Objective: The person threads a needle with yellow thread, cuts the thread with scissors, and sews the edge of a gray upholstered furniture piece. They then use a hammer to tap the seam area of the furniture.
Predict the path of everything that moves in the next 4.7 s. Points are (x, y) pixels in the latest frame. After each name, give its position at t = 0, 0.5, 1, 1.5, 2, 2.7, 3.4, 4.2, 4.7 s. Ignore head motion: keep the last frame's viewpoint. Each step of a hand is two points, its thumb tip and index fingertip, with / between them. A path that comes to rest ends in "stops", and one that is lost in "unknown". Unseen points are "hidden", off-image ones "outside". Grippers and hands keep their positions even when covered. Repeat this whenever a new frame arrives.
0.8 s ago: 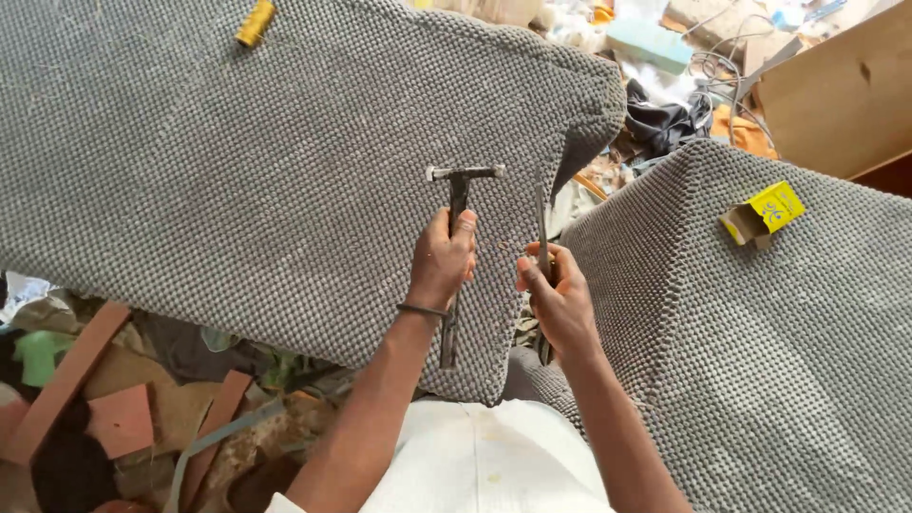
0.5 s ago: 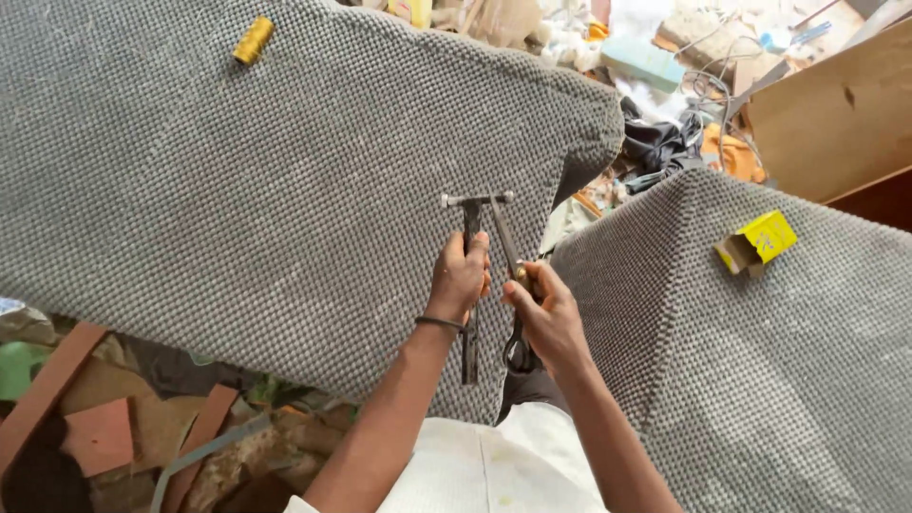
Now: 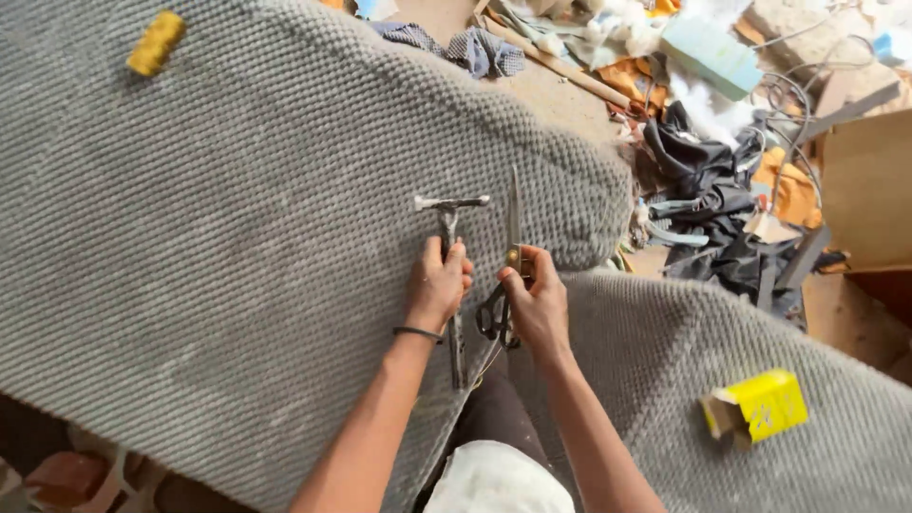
black-handled tack hammer: (450, 268) (485, 223) (455, 203) (399, 233) (755, 138) (661, 98) (751, 102) (720, 114) (705, 121)
black-handled tailor scissors: (512, 261) (524, 213) (584, 230) (462, 174) (468, 178) stops
left hand: (461, 243)/(465, 261) (483, 203)/(497, 219) (455, 200)/(450, 203) (399, 213)/(396, 218) (575, 252)/(594, 211) (573, 234)/(595, 222) (576, 250)/(596, 209) (576, 214)/(595, 182) (566, 256)/(575, 248)
right hand: (502, 271)/(515, 249) (525, 230)/(532, 198) (588, 235)/(580, 231) (448, 219)/(460, 184) (707, 191)/(703, 197) (673, 115)/(624, 150) (768, 111)/(700, 160) (719, 140)/(669, 181) (710, 148)/(649, 172)

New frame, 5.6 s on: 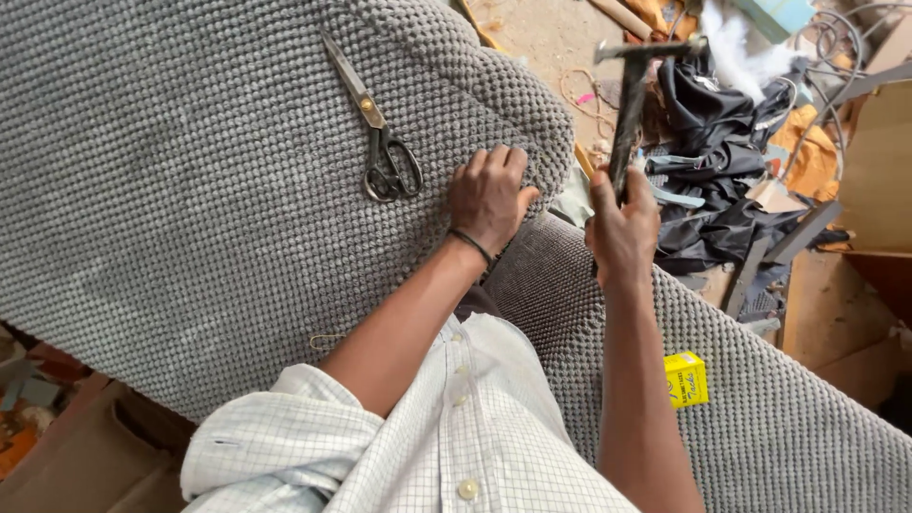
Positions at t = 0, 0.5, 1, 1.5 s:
black-handled tack hammer: (624, 135) (474, 89) (363, 106) (354, 99)
left hand: (534, 193)/(516, 166) (515, 173)/(510, 168) (521, 181)/(510, 178) (432, 223)/(442, 215)
right hand: (598, 170)/(597, 175) (482, 116)/(496, 127) (381, 154)/(381, 108) (550, 240)/(548, 242)

